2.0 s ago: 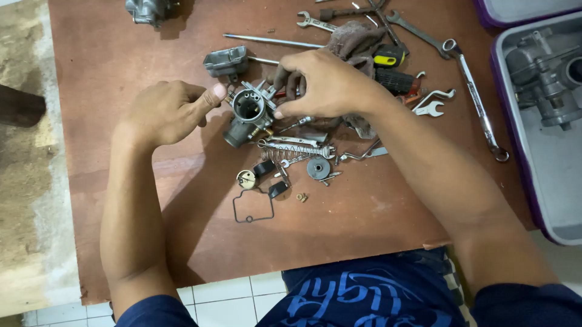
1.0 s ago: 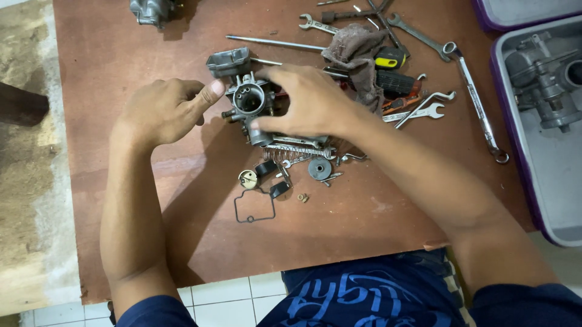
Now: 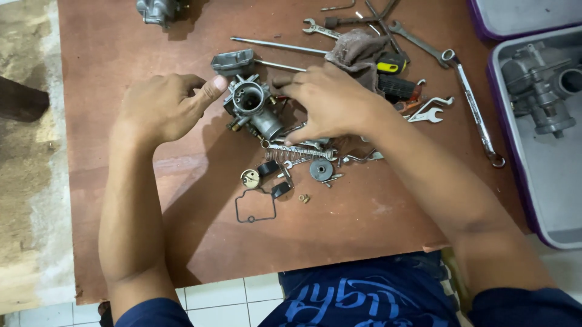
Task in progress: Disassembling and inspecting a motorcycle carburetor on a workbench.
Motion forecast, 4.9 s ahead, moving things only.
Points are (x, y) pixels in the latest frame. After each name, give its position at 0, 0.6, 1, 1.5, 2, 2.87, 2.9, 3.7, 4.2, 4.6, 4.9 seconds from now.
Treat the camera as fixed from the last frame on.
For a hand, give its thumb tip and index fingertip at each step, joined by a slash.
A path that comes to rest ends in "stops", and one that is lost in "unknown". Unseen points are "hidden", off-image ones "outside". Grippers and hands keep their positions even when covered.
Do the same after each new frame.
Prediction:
open metal carburetor body: (252, 105) (250, 103) (250, 103) (253, 101) (250, 105) (247, 112) (247, 112) (236, 102) (238, 99) (246, 102) (241, 104)
gray metal float bowl: (233, 62) (234, 56) (236, 57) (239, 55) stops
left hand: (219, 81)/(203, 98) (254, 122)/(235, 57) (245, 130)/(249, 67) (249, 127)/(243, 69) (247, 133)/(234, 69) (233, 141)/(230, 84) (233, 140)/(230, 84) (227, 106)/(212, 73) (229, 128)/(220, 69) (240, 143)/(248, 45) (226, 150)/(242, 34)
right hand: (287, 145)/(290, 95) (297, 130)/(285, 95) (308, 104)/(297, 100) (307, 106)/(298, 97) (303, 112)/(295, 95) (271, 136)/(279, 99) (270, 137)/(279, 100) (273, 108)/(263, 90) (279, 126)/(263, 91) (267, 114)/(260, 81) (276, 121)/(268, 91)

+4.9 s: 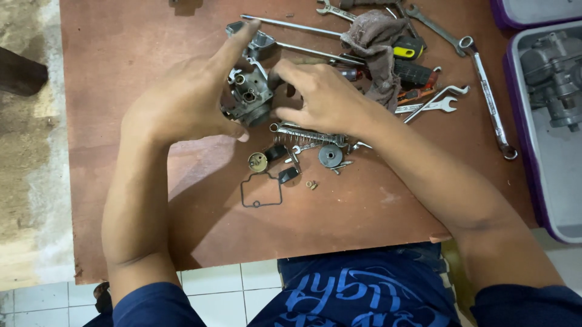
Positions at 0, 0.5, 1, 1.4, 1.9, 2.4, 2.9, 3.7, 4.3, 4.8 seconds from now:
small brass jet: (314, 186) (314, 186) hidden hidden hidden (321, 97) (322, 81) (332, 67) (329, 72) hidden
left hand: (231, 140)/(252, 19) (230, 134)/(255, 47) (235, 119)/(255, 62) (235, 120)/(255, 57) (230, 126)/(255, 65) (230, 129)/(254, 64) (232, 129)/(254, 65) (235, 130)/(254, 68) (233, 131)/(252, 66) (233, 127)/(253, 61)
right hand: (283, 112)/(276, 80) (291, 98)/(276, 74) (321, 181)/(324, 176) (320, 177)/(325, 174) (310, 121)/(305, 107) (330, 100)/(325, 87) (328, 86)/(321, 75) (337, 68)/(332, 65) (335, 74)/(329, 70) (321, 172)/(311, 172)

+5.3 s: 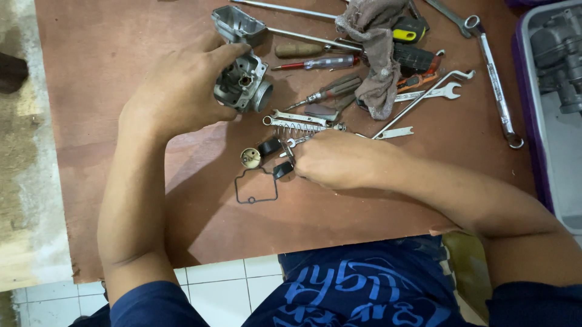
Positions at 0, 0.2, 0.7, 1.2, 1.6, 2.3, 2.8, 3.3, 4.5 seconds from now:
left hand: (226, 116)/(243, 50) (225, 120)/(240, 45) (224, 123)/outside (228, 122)/outside (228, 125)/outside (228, 126)/outside (232, 124)/outside (235, 126)/outside (235, 126)/outside
right hand: (314, 171)/(321, 171) (313, 169)/(311, 169) (247, 69)/(243, 68) (243, 66)/(236, 65) (246, 65)/(238, 68) (244, 53)/(238, 66) (246, 61)/(226, 54) (245, 74)/(224, 70) (240, 76)/(222, 65)

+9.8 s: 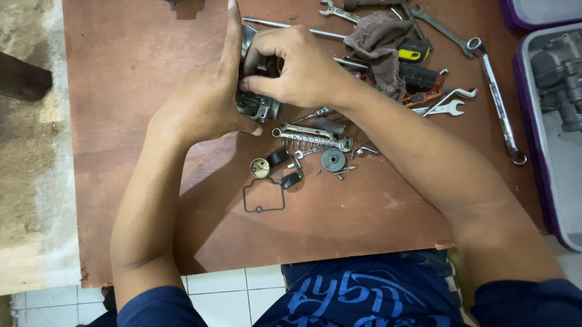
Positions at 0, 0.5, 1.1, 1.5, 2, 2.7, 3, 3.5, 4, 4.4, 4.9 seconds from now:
open metal carburetor body: (256, 100) (257, 101) (257, 103) (259, 104) (257, 112) (255, 121) (255, 124) (254, 125) (252, 125) (254, 125) (258, 125)
left hand: (247, 133)/(227, 6) (247, 130)/(228, 6) (247, 129)/(229, 7) (248, 135)/(235, 13) (250, 148)/(233, 21) (248, 152)/(238, 43) (249, 151)/(237, 43) (251, 152)/(238, 42) (250, 152)/(234, 36) (251, 155)/(238, 39) (252, 152)/(238, 40)
right hand: (252, 85)/(252, 78) (251, 84)/(252, 77) (256, 88)/(252, 80) (260, 91)/(252, 84) (266, 96)/(245, 91) (240, 98)/(243, 100) (242, 101)/(256, 101) (251, 103)/(251, 98) (251, 103)/(251, 96) (251, 105)/(258, 97) (257, 104)/(258, 94)

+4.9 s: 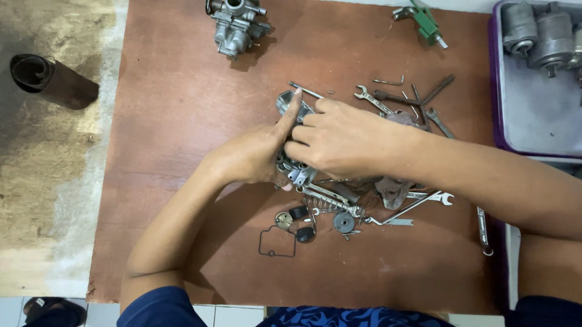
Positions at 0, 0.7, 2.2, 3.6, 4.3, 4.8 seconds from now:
open metal carburetor body: (293, 167) (293, 166) (292, 167) (304, 145) (311, 147) (311, 150)
small brass jet: hidden hidden hidden (297, 140) (314, 141) (312, 146)
left hand: (281, 189)/(293, 95) (281, 189)/(293, 96) (281, 190)/(295, 97) (295, 175)/(303, 77) (283, 168)/(312, 102) (298, 188)/(311, 121)
right hand: (303, 153)/(305, 144) (307, 155)/(303, 141) (304, 161)/(302, 149) (315, 171)/(312, 123) (335, 165)/(322, 121) (339, 153)/(321, 125)

